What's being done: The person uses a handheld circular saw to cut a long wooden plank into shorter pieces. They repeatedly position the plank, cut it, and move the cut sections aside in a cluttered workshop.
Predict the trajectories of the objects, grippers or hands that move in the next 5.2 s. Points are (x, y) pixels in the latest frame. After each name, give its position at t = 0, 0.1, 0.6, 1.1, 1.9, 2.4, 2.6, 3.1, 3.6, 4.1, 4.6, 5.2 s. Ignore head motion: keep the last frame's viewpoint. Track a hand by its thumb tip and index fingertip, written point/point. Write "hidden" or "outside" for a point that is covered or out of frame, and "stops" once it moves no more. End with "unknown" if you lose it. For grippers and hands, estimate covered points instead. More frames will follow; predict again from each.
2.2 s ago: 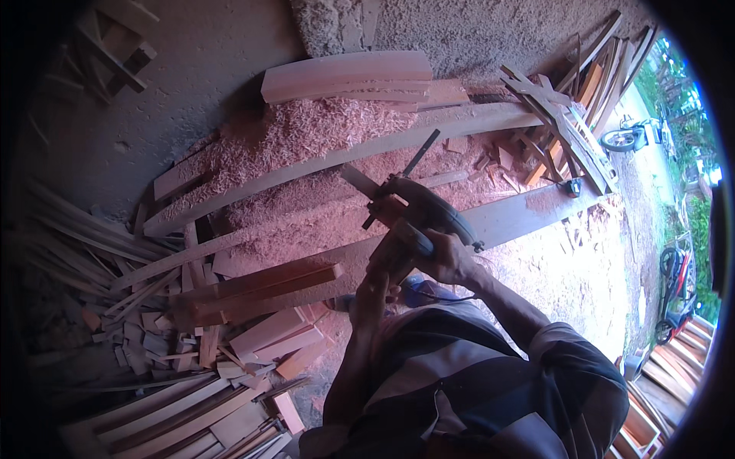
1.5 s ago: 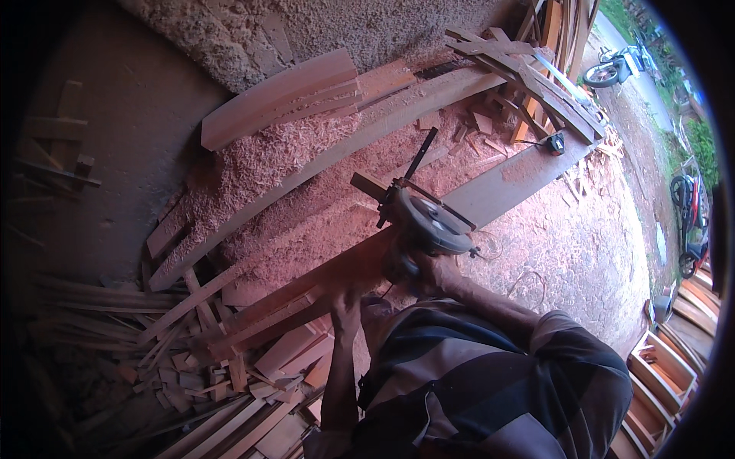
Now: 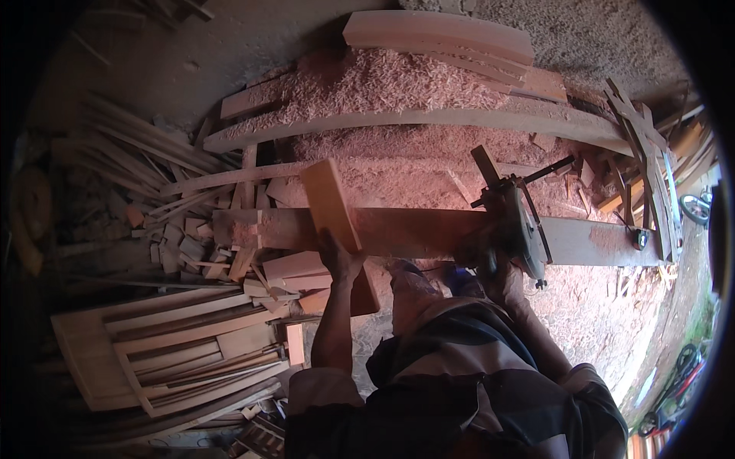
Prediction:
handheld circular saw: (508, 227) (511, 230) (509, 229) (507, 225) (509, 222) (478, 229) (439, 251) (400, 267) (401, 265) (389, 260) (368, 259) (339, 255)
short wooden plank: (340, 235) (346, 231) (346, 240) (322, 233) (304, 232) (302, 240) (302, 240) (314, 244) (315, 238) (314, 234) (306, 235) (297, 235)
left hand: (361, 249)/(324, 230) (355, 262)/(338, 228) (342, 255)/(331, 253) (358, 221)/(332, 227) (320, 213)/(297, 232) (324, 238)/(287, 233) (335, 256)/(300, 230) (357, 252)/(335, 218) (356, 252)/(337, 220) (343, 250)/(334, 218) (327, 247)/(316, 219) (308, 247)/(294, 218)
right hand: (481, 267)/(492, 242) (483, 266)/(495, 242) (485, 261)/(498, 237) (489, 258)/(500, 232) (493, 262)/(504, 234) (494, 264)/(493, 245) (469, 290)/(460, 264) (429, 297)/(412, 273) (427, 300)/(408, 273) (418, 293)/(401, 270) (394, 290)/(381, 269) (365, 286)/(353, 267)

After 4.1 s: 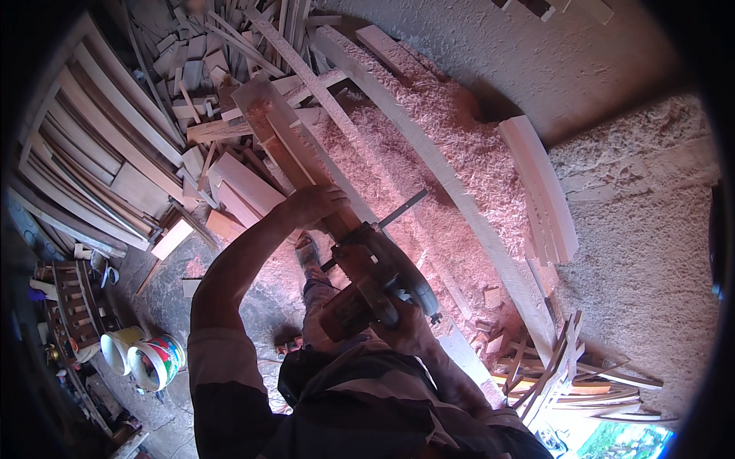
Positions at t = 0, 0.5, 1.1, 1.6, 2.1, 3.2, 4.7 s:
handheld circular saw: (377, 281) (361, 263) (344, 236) (329, 219) (312, 202) (287, 163) (266, 134)
short wooden plank: (322, 193) (314, 188) (309, 184) (306, 182) (301, 178) (284, 165) (284, 165)
left hand: (321, 227)/(348, 200) (312, 210)/(334, 184) (298, 193)/(319, 163) (288, 184)/(311, 153) (278, 170)/(300, 140) (244, 158)/(238, 150) (211, 164)/(229, 160)
right hand: (376, 326)/(377, 297) (359, 307)/(362, 280) (342, 282)/(345, 257) (324, 265)/(331, 237) (306, 240)/(314, 219) (273, 197)/(283, 180) (244, 151)/(250, 133)

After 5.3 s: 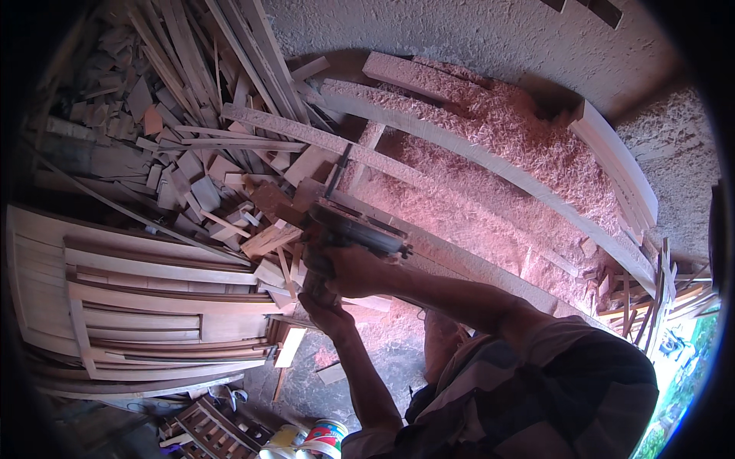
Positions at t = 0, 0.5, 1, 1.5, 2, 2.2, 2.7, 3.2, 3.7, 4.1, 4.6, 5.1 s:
handheld circular saw: (341, 241) (342, 229) (581, 286) (601, 333) (603, 339) (601, 338) (602, 336) (602, 336) (600, 337) (601, 340) (602, 341) (607, 342)
short wooden plank: (366, 237) (366, 237) (366, 237) (366, 237) (366, 237) (370, 249) (385, 280) (339, 291) (335, 253) stops
left hand: (297, 297)/(305, 279) (295, 307)/(295, 276) (538, 322)/(536, 288) (565, 344)/(571, 322) (539, 294)/(542, 269) (479, 265)/(435, 269) (462, 327)/(448, 310) (382, 310)/(362, 308) (523, 224)/(513, 219) (640, 227)/(643, 207) (635, 204)/(637, 196) (633, 207)/(637, 198)
right hand: (332, 284)/(324, 261) (356, 295)/(344, 261) (573, 323)/(577, 309) (591, 347)/(594, 342) (584, 350)/(593, 338) (580, 349)/(590, 339) (582, 347)/(594, 334) (585, 345)/(595, 335) (578, 346)/(590, 337) (579, 348)/(589, 337) (579, 353)/(592, 338) (591, 347)/(602, 337)

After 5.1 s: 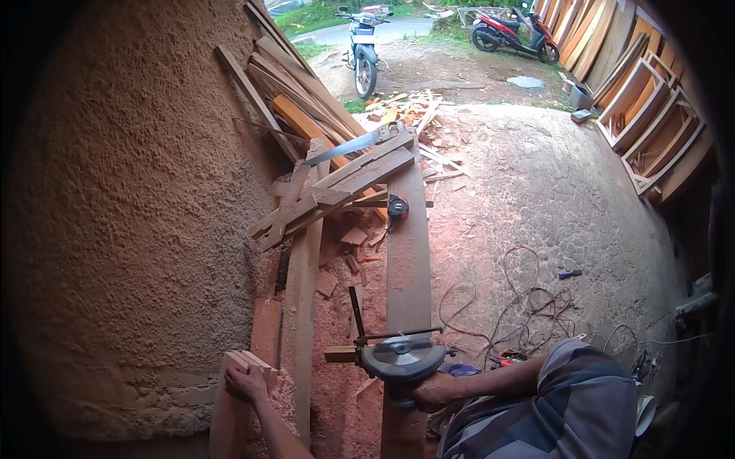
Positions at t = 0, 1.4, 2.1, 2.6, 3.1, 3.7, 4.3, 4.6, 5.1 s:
handheld circular saw: (399, 359) (400, 361) (401, 351) (395, 356) (399, 353) (392, 441) (391, 442) (393, 428) (398, 349)
short wooden plank: (232, 413) hidden outside outside outside outside outside outside outside
left hand: (248, 368)/(238, 370) (355, 435)/(343, 438) outside outside outside outside outside outside outside
right hand: (412, 400)/(394, 393) (415, 398)/(396, 387) (421, 380)/(403, 364) (414, 379)/(395, 364) (414, 369)/(394, 355) (391, 454)/(354, 427) (386, 452)/(351, 427) (393, 434)/(362, 419) (416, 365)/(397, 352)

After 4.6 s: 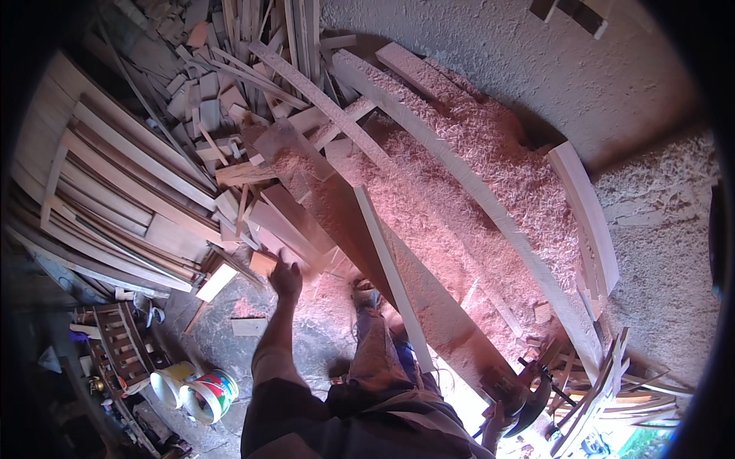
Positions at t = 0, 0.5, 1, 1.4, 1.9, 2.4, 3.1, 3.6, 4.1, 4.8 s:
handheld circular saw: (519, 396) (518, 394) (520, 394) (520, 394) (487, 378) (444, 364) (442, 360) (441, 358) (432, 350) (410, 326)
short wooden plank: (390, 278) (382, 279) (373, 260) (359, 237) (369, 251) (362, 243) (366, 249) (363, 250) (360, 252) (348, 245)
left hand: (302, 259)/(285, 250) (403, 294)/(377, 273) (388, 264)/(358, 249) (374, 232)/(345, 221) (371, 265)/(354, 227) (382, 290)/(399, 250) (374, 274)/(396, 252) (375, 275)/(396, 250) (372, 263)/(393, 249) (350, 253)/(373, 226)
right hand: (516, 394)/(544, 380) (496, 396)/(513, 387) (496, 396)/(516, 387) (497, 401)/(511, 391) (478, 417)/(489, 399) (442, 399)/(447, 370) (437, 397)/(442, 368) (437, 397)/(441, 369) (434, 390)/(435, 364) (412, 369)/(412, 342)

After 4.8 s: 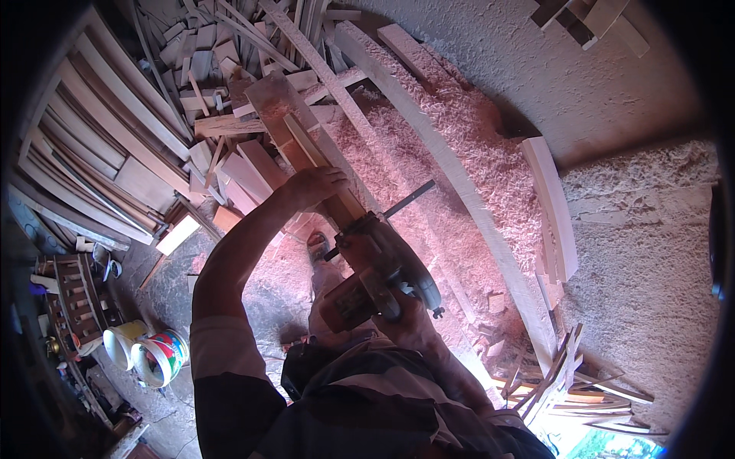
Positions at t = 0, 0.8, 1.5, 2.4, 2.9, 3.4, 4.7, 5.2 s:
handheld circular saw: (377, 273) (356, 242) (344, 226) (325, 202) (316, 181) (306, 161) (284, 131) (275, 122)
short wooden plank: (327, 184) (314, 162) (310, 144) (315, 95) (315, 95) (315, 95) hidden hidden
left hand: (321, 204)/(348, 179) (307, 188)/(331, 158) (299, 181)/(322, 150) (262, 225)/(269, 223) (254, 213)/(279, 204) (243, 192)/(268, 182) (228, 158)/(248, 152) (218, 148)/(236, 140)
right hand: (376, 317)/(378, 290) (354, 288)/(357, 259) (339, 268)/(346, 244) (308, 235)/(316, 215) (298, 217)/(304, 196) (285, 194)/(291, 175) (259, 154)/(267, 140) (246, 137)/(255, 125)

